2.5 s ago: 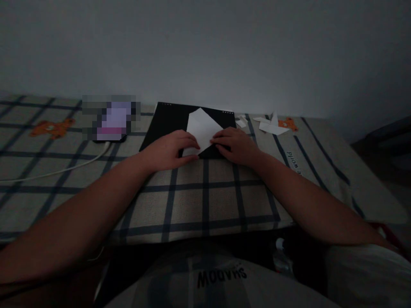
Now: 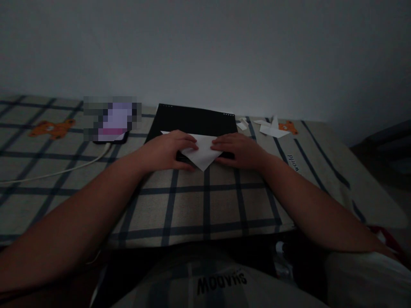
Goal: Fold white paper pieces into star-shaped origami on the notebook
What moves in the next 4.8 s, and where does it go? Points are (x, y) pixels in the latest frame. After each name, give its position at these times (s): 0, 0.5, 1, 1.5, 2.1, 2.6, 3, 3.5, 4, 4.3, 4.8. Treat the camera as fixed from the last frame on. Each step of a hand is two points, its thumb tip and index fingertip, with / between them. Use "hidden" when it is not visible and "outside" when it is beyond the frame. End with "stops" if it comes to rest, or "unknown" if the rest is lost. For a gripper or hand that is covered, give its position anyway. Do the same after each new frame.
white paper folded to a point: (203, 149) (207, 127) (211, 137) (207, 139) (207, 136) (201, 137) (203, 138) (203, 138) (203, 138) (204, 136) (208, 137)
left hand: (194, 168)/(197, 150) (180, 128)/(180, 120) (201, 157)/(202, 143) (198, 152)/(195, 145) (201, 162)/(203, 147) (201, 164)/(201, 149) (200, 167)/(205, 153) (200, 168)/(205, 153) (203, 160)/(206, 144) (202, 161)/(206, 149) (193, 149)/(201, 142)
right hand: (217, 159)/(209, 151) (230, 128)/(225, 133) (228, 138)/(226, 128) (222, 146)/(218, 138) (217, 146)/(210, 135) (216, 151)/(202, 136) (210, 157)/(203, 138) (210, 152)/(202, 136) (209, 150)/(207, 144) (210, 149)/(207, 145) (218, 144)/(209, 139)

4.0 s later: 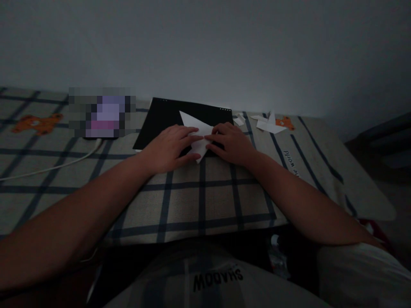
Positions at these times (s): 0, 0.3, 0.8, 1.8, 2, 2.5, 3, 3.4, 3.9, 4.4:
white paper folded to a point: (198, 133) (199, 132) (204, 132) (204, 133) (207, 134) (204, 133) (204, 128) (205, 130) (203, 134) (202, 135)
left hand: (199, 156)/(202, 140) (197, 157)/(202, 145) (189, 145)/(196, 138) (209, 166)/(211, 145) (212, 172)/(211, 146) (209, 173)/(211, 150) (208, 173)/(216, 150) (195, 147)/(198, 138) (191, 139)/(193, 139) (191, 140)/(191, 140)
right hand: (205, 146)/(203, 140) (206, 145)/(203, 141) (214, 140)/(205, 134) (217, 135)/(209, 131) (219, 135)/(210, 130) (216, 133)/(211, 128) (212, 137)/(212, 143) (213, 144)/(212, 148) (217, 137)/(207, 124) (216, 138)/(206, 126)

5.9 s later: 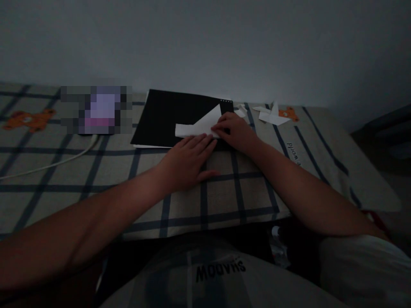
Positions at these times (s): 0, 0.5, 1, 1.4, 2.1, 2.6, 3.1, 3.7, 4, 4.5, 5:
left hand: (215, 169)/(214, 140) (211, 162)/(206, 138) (211, 163)/(206, 136) (212, 161)/(206, 134) (210, 156)/(206, 133) (209, 157)/(204, 132) (209, 158)/(203, 132) (208, 157)/(204, 132) (210, 160)/(202, 132) (206, 152)/(195, 128) (205, 157)/(196, 128)
right hand: (214, 130)/(209, 131) (215, 134)/(209, 134) (215, 132)/(209, 132) (215, 133)/(208, 133) (214, 134)/(207, 133) (212, 135)/(204, 134) (212, 135)/(204, 134) (213, 135)/(205, 133) (213, 135)/(205, 133) (213, 135)/(204, 134) (211, 141)/(201, 136)

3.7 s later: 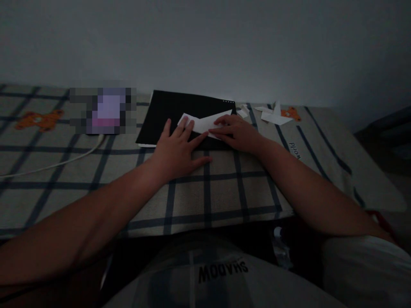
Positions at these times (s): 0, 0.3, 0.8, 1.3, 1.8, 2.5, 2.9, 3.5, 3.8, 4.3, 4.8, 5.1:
left hand: (210, 156)/(206, 131) (212, 159)/(204, 131) (208, 152)/(198, 128) (207, 157)/(199, 128) unknown
right hand: (215, 135)/(207, 133) (215, 134)/(207, 133) (215, 135)/(207, 133) (213, 140)/(203, 136) (215, 143)/(208, 140) (217, 138)/(213, 139) (215, 144)/(206, 140) (218, 141)/(212, 144) (219, 141)/(214, 142) (219, 141)/(215, 142) (220, 135)/(211, 129) (219, 131)/(216, 129)

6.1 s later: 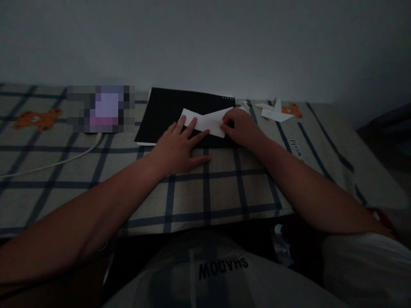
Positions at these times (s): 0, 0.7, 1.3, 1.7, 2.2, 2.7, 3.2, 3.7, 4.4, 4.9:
left hand: (209, 157)/(208, 130) (209, 156)/(208, 130) (209, 156)/(208, 130) (210, 157)/(208, 130) (210, 155)/(208, 130) (207, 149)/(206, 129) (199, 141)/(184, 120) (201, 143)/(194, 114) (203, 144)/(192, 120) (201, 141)/(184, 114)
right hand: (220, 125)/(224, 128) (221, 126)/(218, 123) (217, 138)/(210, 139) (218, 137)/(213, 140) (224, 139)/(222, 142) (220, 139)/(215, 141) (219, 139)/(214, 141) (219, 139)/(212, 139) (219, 138)/(219, 143) (218, 139)/(210, 137)

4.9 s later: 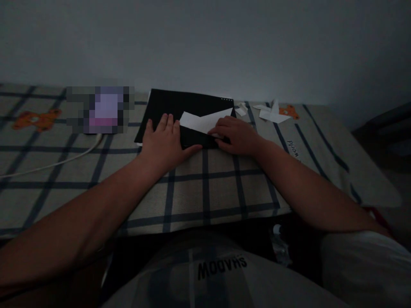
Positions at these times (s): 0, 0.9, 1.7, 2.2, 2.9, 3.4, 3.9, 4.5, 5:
white paper folded to a point: (206, 122) (207, 122) (208, 123) (209, 123) (206, 129) (206, 133) (208, 141) (204, 139) (197, 137)
left hand: (200, 141)/(183, 115) (204, 149)/(202, 130) (199, 143)/(184, 122) (195, 137)/(180, 119) (201, 147)/(203, 135) (202, 149)/(200, 140) (199, 142)/(202, 136) (199, 142)/(203, 132) (195, 145)/(205, 132)
right hand: (217, 140)/(209, 137) (216, 140)/(211, 142) (220, 138)/(226, 146) (219, 129)/(215, 129) (219, 133)/(209, 127) (222, 127)/(215, 127) (222, 128)/(215, 130) (221, 128)/(213, 131) (214, 130)/(207, 124)

